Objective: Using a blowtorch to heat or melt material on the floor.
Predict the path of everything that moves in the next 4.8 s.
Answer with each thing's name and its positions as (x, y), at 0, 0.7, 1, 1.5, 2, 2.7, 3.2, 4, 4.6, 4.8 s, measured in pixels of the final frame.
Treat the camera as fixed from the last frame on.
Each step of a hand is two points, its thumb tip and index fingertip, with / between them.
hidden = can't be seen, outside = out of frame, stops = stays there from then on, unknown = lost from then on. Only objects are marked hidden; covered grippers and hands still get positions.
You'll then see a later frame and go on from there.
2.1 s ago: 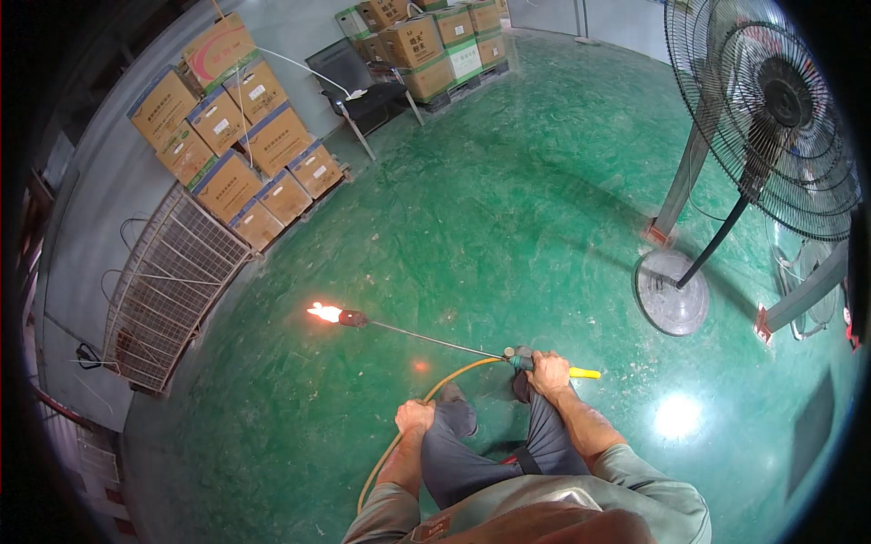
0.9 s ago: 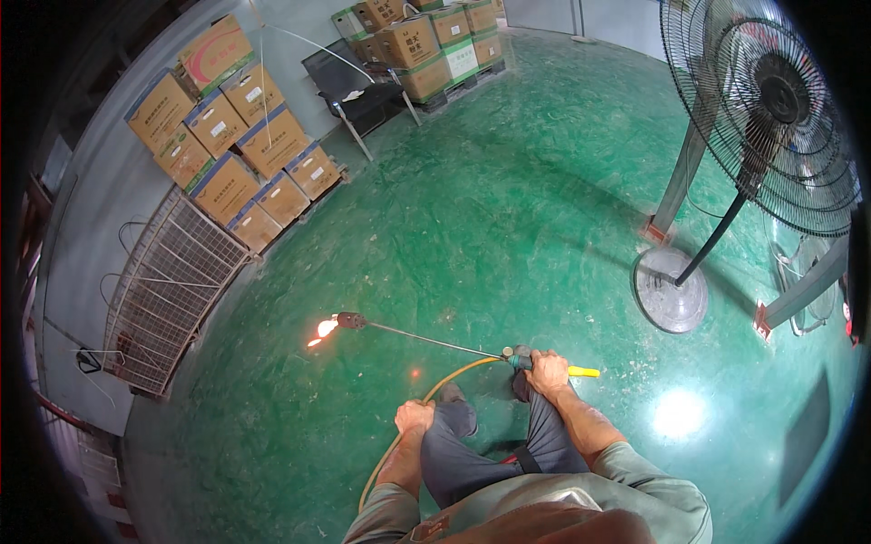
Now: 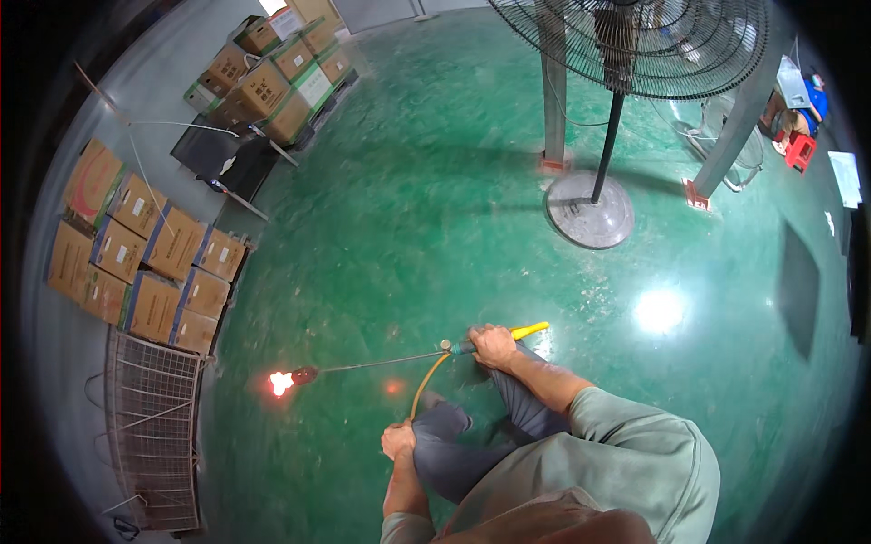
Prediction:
orange gas hose: (412, 415) (408, 417) (407, 416) (405, 418) (405, 417) (404, 420) hidden hidden (391, 445) (395, 454)

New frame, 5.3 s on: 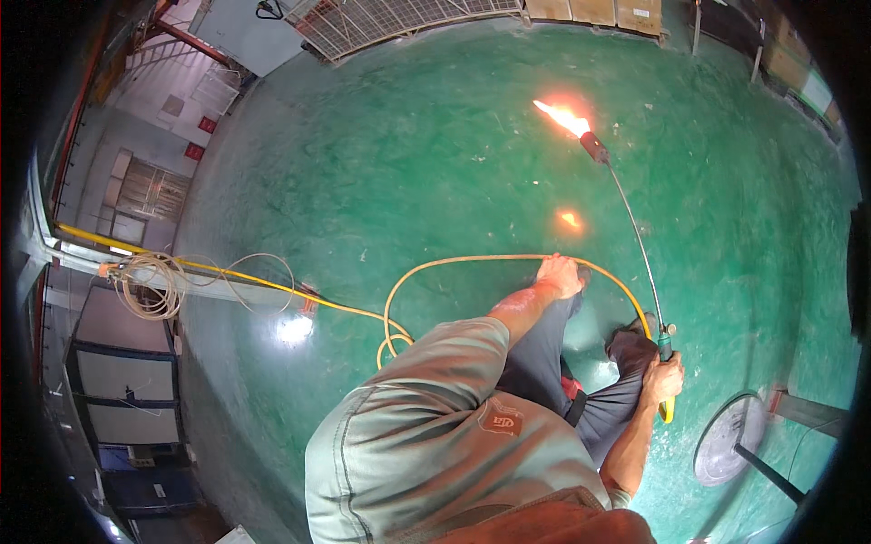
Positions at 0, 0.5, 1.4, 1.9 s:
long gas blowtorch with yellow handle: (652, 283) (651, 287) (643, 292) (629, 284)
orange gas hose: (536, 257) (535, 258) (594, 293) (577, 292)
left hand: (581, 282)/(570, 275) (579, 283)/(568, 276) (630, 333)/(645, 309) (637, 317)/(642, 296)
right hand: (659, 357)/(671, 360) (657, 358)/(669, 361) (642, 342)/(656, 342) (634, 334)/(649, 332)

